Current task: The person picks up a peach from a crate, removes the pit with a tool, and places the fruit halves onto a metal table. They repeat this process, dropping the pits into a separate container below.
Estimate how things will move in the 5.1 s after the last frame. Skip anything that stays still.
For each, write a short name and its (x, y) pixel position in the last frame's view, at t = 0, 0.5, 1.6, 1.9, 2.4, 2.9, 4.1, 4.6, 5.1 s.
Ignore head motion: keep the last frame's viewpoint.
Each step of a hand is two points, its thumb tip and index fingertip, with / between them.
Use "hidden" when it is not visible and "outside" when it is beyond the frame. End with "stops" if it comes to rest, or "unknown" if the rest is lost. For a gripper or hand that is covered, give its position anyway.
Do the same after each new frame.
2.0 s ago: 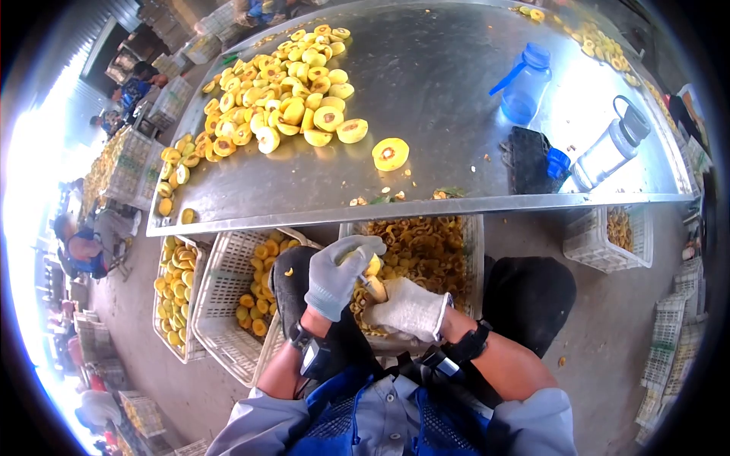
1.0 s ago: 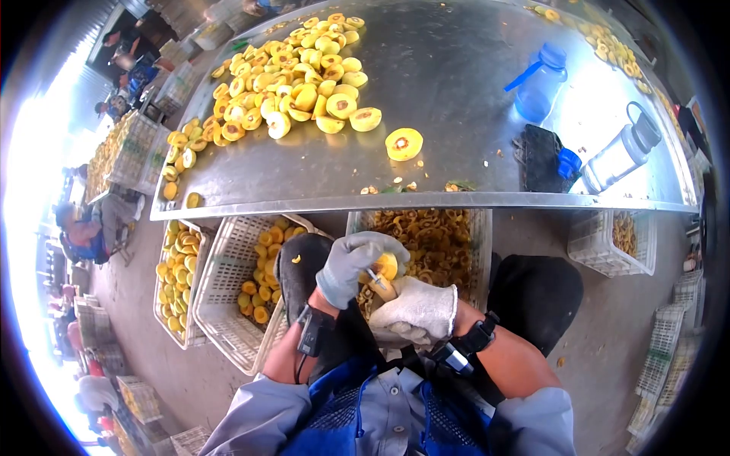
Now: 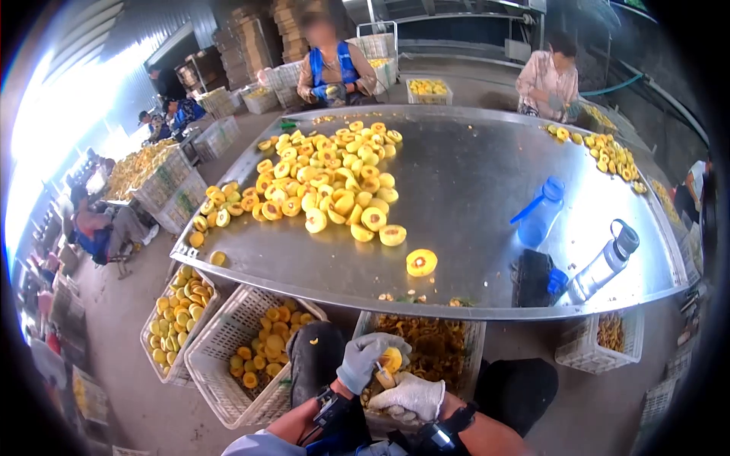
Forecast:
wooden-handled pitting knife: (386, 377) (384, 379) (378, 362) (372, 359) (369, 358) (371, 359) (363, 359) (360, 358) (365, 361)
yellow peach half: (390, 359) (392, 361) (267, 334) hidden hidden hidden hidden hidden hidden
left hand: (384, 341)/(400, 344) (389, 340)/(404, 343) (274, 333)/(268, 319) (275, 358)/(268, 349) (279, 366)/(273, 359) (277, 368)/(272, 361) (281, 365)/(281, 367) stops
right hand: (372, 402)/(383, 404) (369, 404)/(384, 405) (359, 382)/(358, 383) (356, 379)/(354, 379) (351, 377)/(353, 379) (357, 376)/(359, 377) (348, 375)/(351, 377) (349, 375)/(353, 377) (357, 375)/(358, 368)

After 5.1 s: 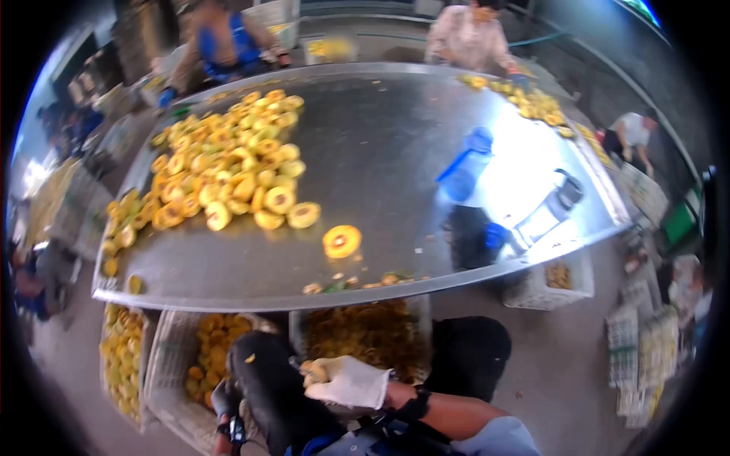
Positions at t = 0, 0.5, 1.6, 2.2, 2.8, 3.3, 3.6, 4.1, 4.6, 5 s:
wooden-handled pitting knife: (313, 370) (311, 368) (342, 361) (360, 339) (357, 338) (349, 338) (348, 338) stops
yellow peach half: (341, 242) (341, 242) (349, 246) (317, 284) (322, 360) stops
left hand: (230, 381)/(235, 385) (230, 380)/(234, 385) (349, 249)/(360, 220) (328, 283)/(317, 260) (336, 367)/(337, 353) stops
right hand: (310, 389)/(307, 379) (309, 386)/(310, 379) (342, 379)/(341, 373) (348, 362)/(344, 353) (344, 361)/(352, 359) (341, 358)/(347, 349) (339, 357)/(346, 346) stops

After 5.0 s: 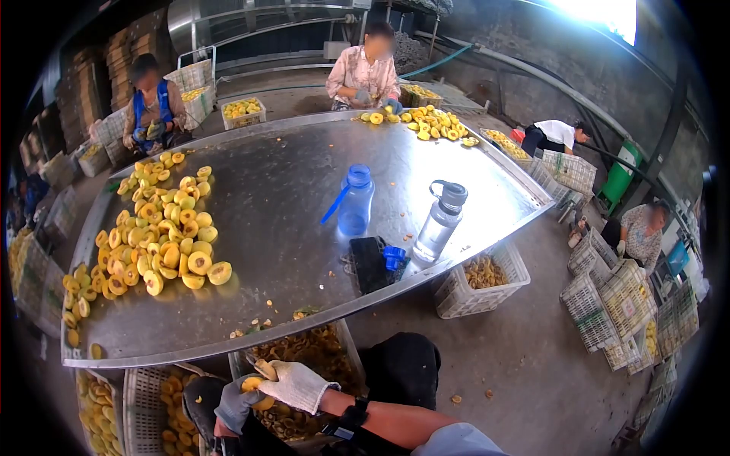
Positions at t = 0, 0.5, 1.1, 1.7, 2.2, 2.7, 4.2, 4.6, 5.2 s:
wooden-handled pitting knife: (265, 368) (264, 368) (263, 366) (257, 385) (264, 388) (264, 406) (260, 397) (260, 384) (267, 361)
yellow peach half: (258, 392) (257, 392) (248, 390) (233, 381) (241, 383) (247, 391) hidden hidden hidden
yellow peach half: (219, 272) (219, 272) (219, 272) (219, 272) (219, 272) (219, 272) (219, 272) (219, 272) (235, 287)
left hand: (264, 392)/(264, 381) (263, 392)/(264, 381) (254, 390)/(254, 375) (246, 396)/(222, 360) (261, 389)/(233, 364) (256, 391)/(257, 378) (166, 365)/(154, 351) (214, 277)/(206, 260) (239, 294)/(228, 278)
right hand: (262, 386)/(266, 375) (261, 384)/(266, 375) (254, 379)/(259, 371) (259, 397)/(266, 392) (266, 405)/(268, 402) (272, 425)/(275, 422) (261, 419)/(264, 420) (257, 403)/(263, 405) (260, 376)/(267, 374)

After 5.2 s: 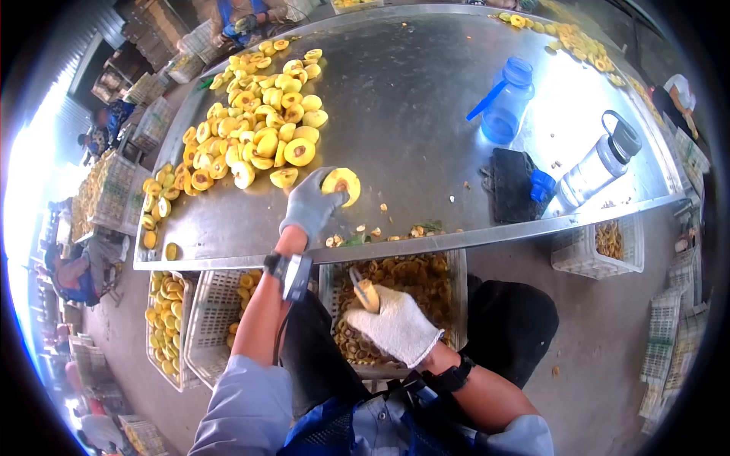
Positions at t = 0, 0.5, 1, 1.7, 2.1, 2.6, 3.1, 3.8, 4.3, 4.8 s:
wooden-handled pitting knife: (365, 293) (370, 287) (366, 300) (363, 313) (364, 328) (357, 333) (348, 343) (340, 341) (343, 319) (353, 293)
yellow peach half: (341, 186) (345, 269) (348, 286) (340, 295) (343, 306) (350, 313) (351, 319) hidden hidden hidden
yellow peach half: (284, 178) (284, 178) (284, 178) (284, 178) (284, 178) (284, 178) (284, 178) (284, 178) (278, 179) (311, 218)
left hand: (345, 195)/(334, 174) (346, 280)/(335, 245) (348, 298)/(341, 260) (362, 310)/(340, 270) (361, 320)/(354, 283) (352, 307)/(364, 297) (338, 306)/(360, 299) (226, 283)/(218, 269) (285, 185)/(269, 165) (320, 222)/(316, 202)
right hand: (350, 312)/(360, 310) (362, 303)/(377, 297) (364, 318)/(374, 314) (358, 328)/(359, 324) (361, 350)/(361, 347) (357, 362)/(358, 355) (343, 375)/(354, 373) (334, 368)/(340, 368) (335, 342)/(339, 338) (342, 314)/(348, 306)

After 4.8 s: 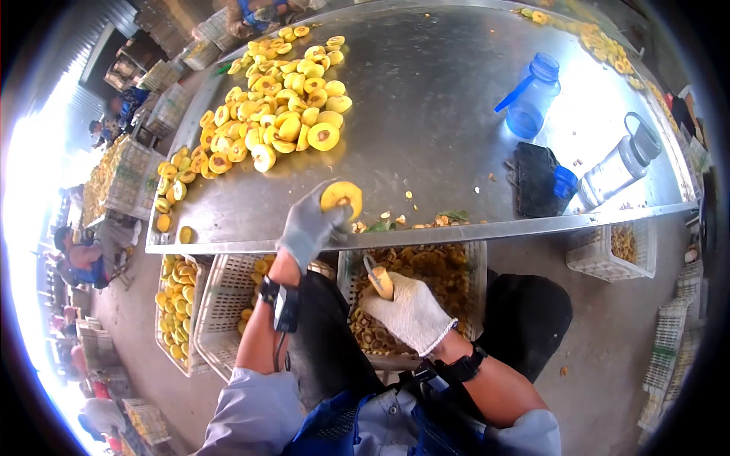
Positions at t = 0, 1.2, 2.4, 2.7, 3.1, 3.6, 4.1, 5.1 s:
wooden-handled pitting knife: (379, 280) (379, 287) (381, 310) (376, 326) (373, 334) (369, 326) (366, 325) (364, 303)
yellow peach half: (341, 201) (354, 275) (357, 292) (359, 304) (361, 309) (362, 316) (357, 311) hidden
left hand: (347, 206)/(342, 187) (363, 284)/(348, 249) (378, 302)/(371, 269) (370, 317)/(383, 294) (369, 323)/(387, 309) (369, 302)/(380, 303) (342, 285)/(376, 300) (274, 182)/(267, 167)
right hand: (367, 302)/(373, 294) (377, 303)/(389, 296) (375, 327)/(374, 321) (375, 356)/(376, 355) (365, 361)/(380, 359) (365, 353)/(372, 350) (363, 356)/(361, 352) (353, 329)/(361, 330)

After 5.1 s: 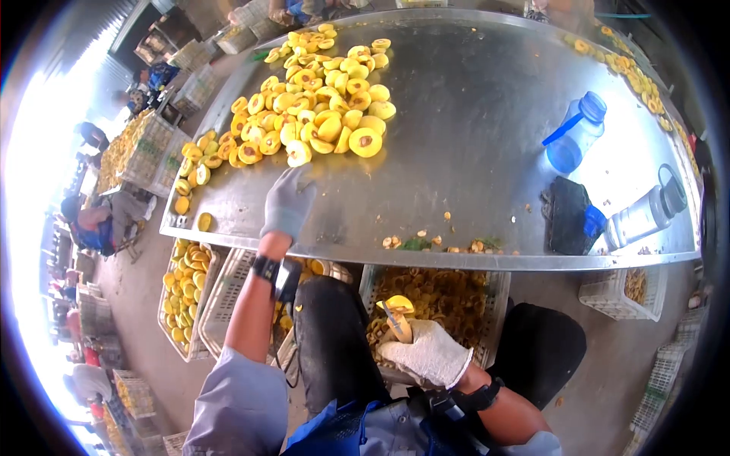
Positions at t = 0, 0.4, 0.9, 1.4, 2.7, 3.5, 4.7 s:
wooden-handled pitting knife: (397, 324) (403, 317) (422, 297) (434, 302) (408, 335) (402, 352) (392, 355)
yellow peach half: (365, 141) (369, 145) (396, 207) (394, 282) (392, 315) (405, 329) (396, 336)
left hand: (312, 184)/(306, 167) (374, 147)/(364, 126) (396, 203)/(398, 194) (397, 285)/(393, 255) (411, 327)/(394, 289) (417, 327)/(424, 315) (374, 315)/(412, 308)
right hand: (384, 349)/(389, 349) (389, 336)/(394, 334) (403, 318)/(406, 322) (407, 324)/(410, 321) (394, 349)/(396, 345) (392, 381)/(395, 376) (380, 386)/(390, 389)

